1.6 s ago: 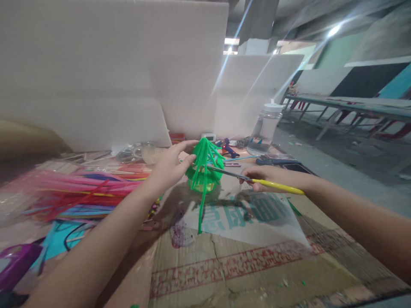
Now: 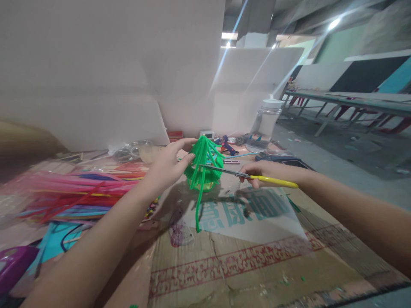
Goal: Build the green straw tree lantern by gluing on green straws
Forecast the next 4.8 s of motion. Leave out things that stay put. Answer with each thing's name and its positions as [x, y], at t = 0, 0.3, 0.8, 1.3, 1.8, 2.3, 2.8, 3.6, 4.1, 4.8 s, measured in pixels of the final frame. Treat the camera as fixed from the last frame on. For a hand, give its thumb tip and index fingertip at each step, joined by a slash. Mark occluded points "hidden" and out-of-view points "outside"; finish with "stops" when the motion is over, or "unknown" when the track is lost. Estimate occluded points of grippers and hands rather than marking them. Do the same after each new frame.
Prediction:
scissors with red and yellow handles: [247, 176] [247, 177] [250, 195] [260, 175] stops
long green straw piece: [198, 205] [198, 205] [198, 205] [198, 205] [202, 277] [217, 219] stops
left hand: [194, 154]/[198, 142] [193, 154]/[198, 142] [191, 153]/[196, 141] [192, 153]/[196, 141] [195, 152]/[196, 141] [203, 166]/[204, 140] [201, 163]/[207, 148] [200, 163]/[207, 150] [204, 165]/[207, 150] [196, 161]/[205, 147]
right hand: [245, 188]/[243, 184] [246, 190]/[243, 185] [254, 205]/[244, 197] [235, 218]/[230, 217] [210, 257]/[213, 257] [217, 163]/[216, 168] [208, 159]/[212, 166] [209, 160]/[218, 170] [208, 159]/[219, 171] [210, 159]/[220, 173]

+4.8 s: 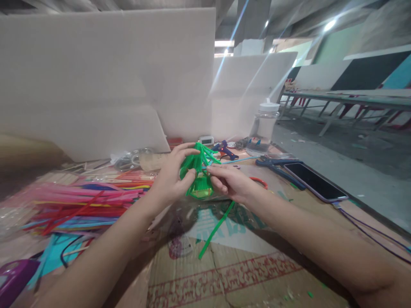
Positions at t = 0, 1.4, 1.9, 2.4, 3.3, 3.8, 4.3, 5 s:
green straw tree lantern: [201, 171] [201, 171] [201, 171] [200, 170] [212, 167] [209, 169] stops
left hand: [192, 169]/[201, 154] [198, 169]/[201, 155] [197, 171]/[201, 155] [185, 156]/[188, 146] [194, 158]/[198, 152] [191, 159]/[194, 160] [194, 160]/[198, 159] [206, 169]/[210, 164]
right hand: [206, 167]/[217, 180] [205, 167]/[215, 179] [205, 166]/[215, 178] [210, 162]/[212, 173] [244, 142]/[251, 145] unknown

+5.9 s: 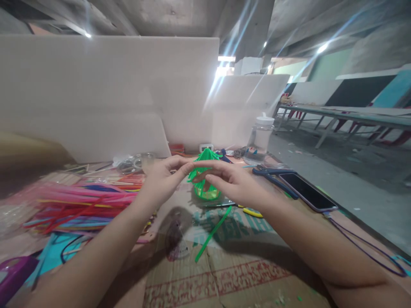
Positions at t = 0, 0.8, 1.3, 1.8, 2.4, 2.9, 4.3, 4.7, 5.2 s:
left hand: [196, 165]/[198, 167] [199, 169]/[199, 177] [201, 175]/[203, 176] [191, 168]/[191, 173] [178, 161]/[180, 162] [180, 171]/[185, 174] [196, 172]/[194, 176] [192, 172]/[191, 173] [165, 162]/[164, 154]
right hand: [206, 178]/[189, 165] [209, 179]/[192, 171] [203, 190]/[196, 194] [210, 199]/[204, 199] [241, 156]/[240, 161] [227, 179]/[227, 184] [224, 189]/[220, 191] [221, 189]/[219, 192] [234, 191]/[247, 196]

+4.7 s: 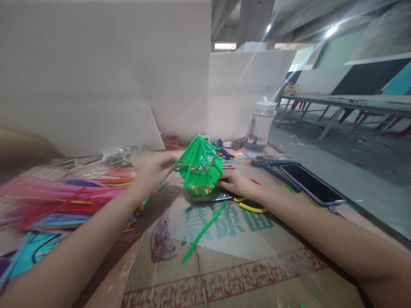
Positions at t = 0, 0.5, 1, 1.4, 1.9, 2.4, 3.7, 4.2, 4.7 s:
left hand: [181, 163]/[182, 165] [152, 153]/[152, 145] [183, 182]/[184, 180] [189, 186]/[188, 187] [192, 187]/[189, 188] unknown
right hand: [216, 183]/[214, 186] [229, 184]/[244, 189] [225, 169]/[220, 157] [226, 156]/[230, 161] [254, 129]/[257, 135] [216, 156]/[209, 156] [216, 153]/[217, 156] [225, 154]/[220, 153] [216, 151]/[218, 153]

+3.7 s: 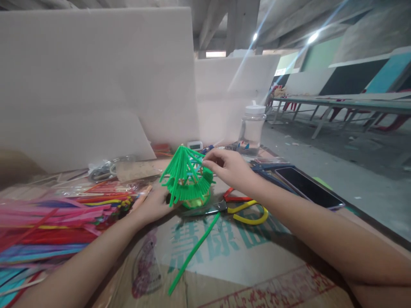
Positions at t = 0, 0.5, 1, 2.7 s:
right hand: [204, 162]/[205, 165] [214, 163]/[209, 162] [205, 159]/[207, 162] [264, 117]/[259, 113]

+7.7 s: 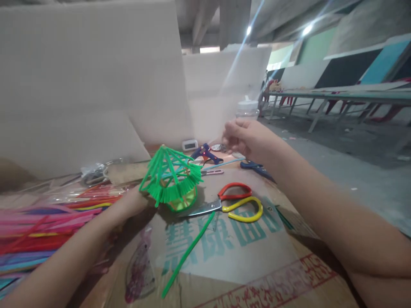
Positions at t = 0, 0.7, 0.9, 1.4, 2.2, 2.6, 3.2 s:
right hand: [221, 124]/[224, 137] [156, 186]/[137, 193] [166, 179]/[155, 175] [194, 159]/[196, 160] [196, 162]/[199, 164] [203, 190]/[205, 188] [193, 187]/[194, 190]

